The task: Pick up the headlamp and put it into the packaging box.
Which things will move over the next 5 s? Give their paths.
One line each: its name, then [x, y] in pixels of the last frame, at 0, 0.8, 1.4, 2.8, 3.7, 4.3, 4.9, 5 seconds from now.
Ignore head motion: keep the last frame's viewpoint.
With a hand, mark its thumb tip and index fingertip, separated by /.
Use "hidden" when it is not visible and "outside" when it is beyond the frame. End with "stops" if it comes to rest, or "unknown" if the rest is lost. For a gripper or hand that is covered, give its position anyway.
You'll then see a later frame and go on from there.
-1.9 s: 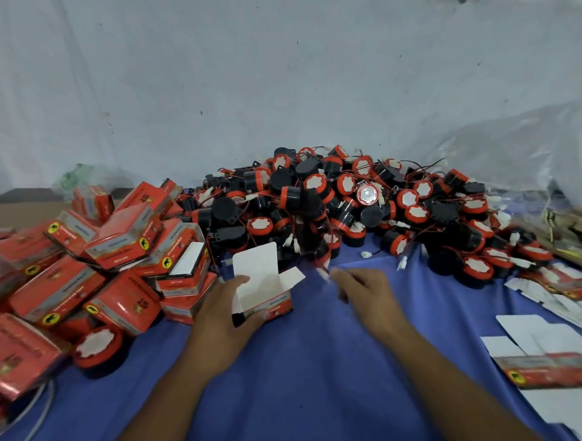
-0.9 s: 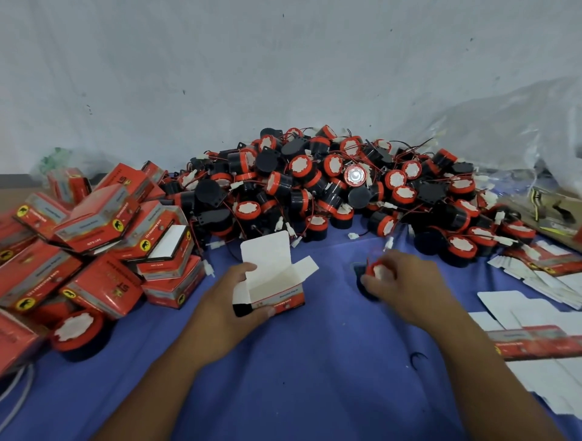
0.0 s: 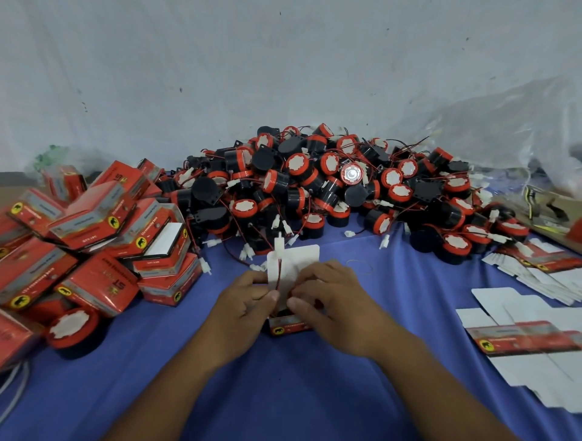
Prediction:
red packaging box: [289, 314] [283, 313] [289, 297] [294, 301] [298, 305] [291, 308] [290, 301] [292, 297]
left hand: [276, 291]/[280, 313] [275, 291]/[268, 269] [284, 299]/[266, 267] [281, 298]/[267, 256] [288, 293]/[295, 281] [283, 294]/[293, 281] [292, 320]/[290, 273] [294, 311]/[291, 273]
right hand: [290, 299]/[294, 303] [293, 303]/[276, 302] [287, 301]/[276, 304] [304, 284]/[304, 285] [300, 297]/[293, 280] [295, 298]/[284, 274] [294, 299]/[287, 272] [296, 297]/[292, 273]

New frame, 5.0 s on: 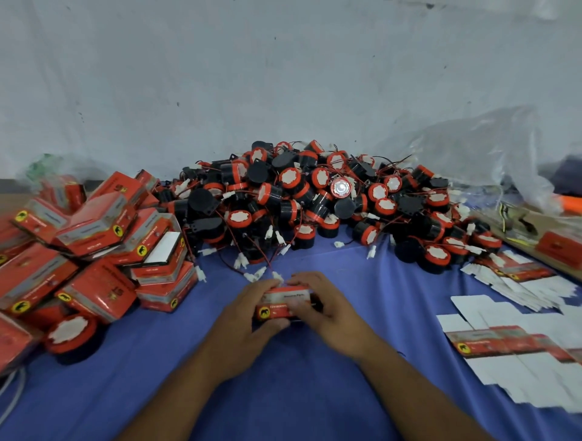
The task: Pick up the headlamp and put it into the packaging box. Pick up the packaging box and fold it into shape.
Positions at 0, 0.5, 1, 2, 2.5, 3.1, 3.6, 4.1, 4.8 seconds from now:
red packaging box: [285, 303] [290, 295] [180, 202] [126, 189] stops
red packaging box: [494, 342] [494, 342] [494, 342] [454, 336] [308, 299] [289, 292] [293, 285] [305, 275] [287, 281]
left hand: [287, 316]/[285, 279] [290, 307]/[281, 280] [184, 197]/[168, 210] [273, 298]/[268, 308] [304, 297]/[304, 272] [250, 269]/[274, 267] [300, 293]/[306, 275] [274, 271]/[271, 251] [263, 284]/[277, 290]
right hand: [289, 302]/[285, 280] [291, 304]/[293, 281] [292, 301]/[290, 288] [411, 299]/[438, 291] [302, 284]/[322, 242] [272, 305]/[300, 262] [290, 294]/[308, 245] [312, 266]/[311, 271] [294, 330]/[298, 274]

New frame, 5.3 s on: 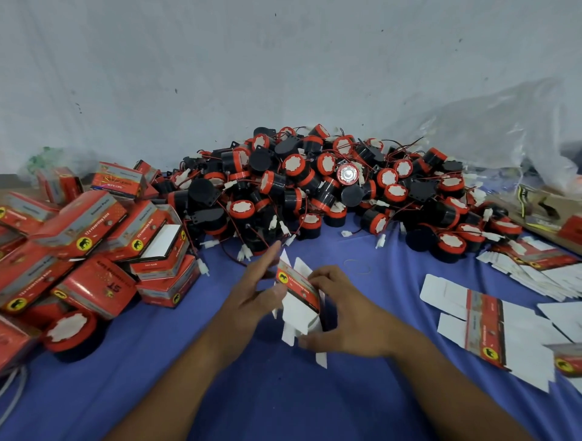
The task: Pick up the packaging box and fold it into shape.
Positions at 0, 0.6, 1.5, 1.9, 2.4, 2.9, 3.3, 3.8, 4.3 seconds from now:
red packaging box: [299, 298] [310, 311] [313, 294] [291, 294] [295, 276] [302, 281] [305, 278] [304, 281] [310, 288]
left hand: [284, 283]/[284, 244] [302, 310]/[295, 279] [314, 309]/[310, 272] [282, 276]/[288, 263] [309, 304]/[279, 250] [311, 307]/[288, 259] [309, 308]/[287, 258] [314, 304]/[283, 256] [311, 313]/[289, 264]
right hand: [297, 337]/[299, 291] [306, 295]/[301, 276] [322, 275]/[313, 270] [298, 288]/[294, 271] [299, 280]/[301, 268] [300, 281]/[304, 259] [296, 281]/[294, 253] [304, 276]/[303, 241] [302, 290]/[295, 258]

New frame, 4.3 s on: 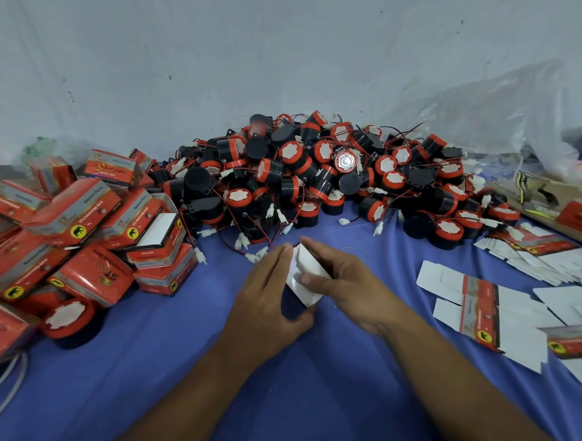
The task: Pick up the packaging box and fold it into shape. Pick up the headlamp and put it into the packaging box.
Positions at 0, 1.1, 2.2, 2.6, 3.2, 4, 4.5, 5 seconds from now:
red packaging box: [306, 275] [295, 268] [275, 285] [277, 288] [282, 291] [280, 278] stops
red and black headlamp: hidden hidden [304, 249] [319, 255] [289, 242] [286, 262] [281, 266] [283, 274]
left hand: [308, 299]/[285, 251] [285, 295]/[270, 271] [252, 284]/[256, 276] [252, 288]/[260, 282] [260, 289]/[265, 279] [255, 259]/[257, 275] [262, 255]/[264, 256] [262, 270]/[267, 273]
right hand: [298, 276]/[291, 245] [304, 285]/[311, 265] [367, 211]/[384, 226] [312, 260]/[311, 240] [295, 265]/[286, 228] [296, 275]/[287, 266] [276, 273]/[283, 269] [283, 264]/[297, 277]

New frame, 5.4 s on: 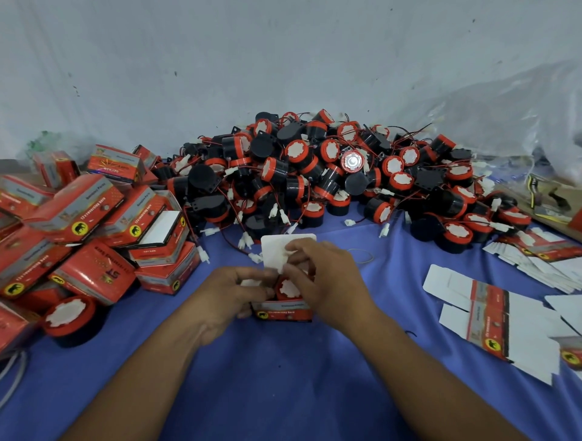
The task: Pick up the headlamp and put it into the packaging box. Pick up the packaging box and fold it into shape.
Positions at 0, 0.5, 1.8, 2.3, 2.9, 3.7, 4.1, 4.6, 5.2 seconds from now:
red packaging box: [283, 298] [279, 297] [290, 289] [288, 288] [287, 286] [285, 288] [283, 287] [205, 204] [176, 170]
left hand: [270, 292]/[277, 281] [268, 287]/[261, 267] [276, 280]/[275, 287] [276, 281]/[274, 279] [285, 291]/[283, 267] [275, 297]/[279, 267] [282, 307]/[284, 262] [218, 222]/[196, 205] [254, 264]/[258, 253]
right hand: [287, 265]/[286, 249] [276, 288]/[272, 246] [335, 258]/[329, 249] [293, 270]/[301, 248] [297, 287]/[293, 257] [295, 287]/[283, 262] [292, 292]/[288, 262] [306, 268]/[301, 272] [415, 288]/[452, 266]

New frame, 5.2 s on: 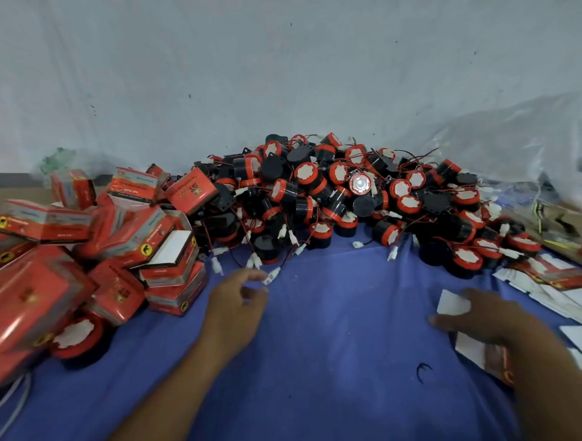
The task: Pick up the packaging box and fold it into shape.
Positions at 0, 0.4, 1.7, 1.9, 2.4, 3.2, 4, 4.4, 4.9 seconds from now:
red packaging box: [496, 353] [387, 317] [344, 323] [325, 304] [295, 316] [292, 332] [303, 330] [321, 323] [297, 330]
left hand: [264, 286]/[268, 275] [312, 309]/[306, 274] [340, 320]/[295, 251] [305, 288]/[277, 244] [291, 297]/[275, 280] [250, 270]/[273, 268] [281, 288]/[285, 302] [289, 301]/[304, 288] [277, 305]/[291, 290]
right hand: [426, 314]/[463, 291] [362, 258]/[372, 235] [309, 285]/[313, 258] [326, 276]/[299, 283] [287, 303]/[285, 261] [308, 284]/[293, 286] [311, 315]/[304, 283] [329, 295]/[319, 269] [300, 333]/[295, 292]

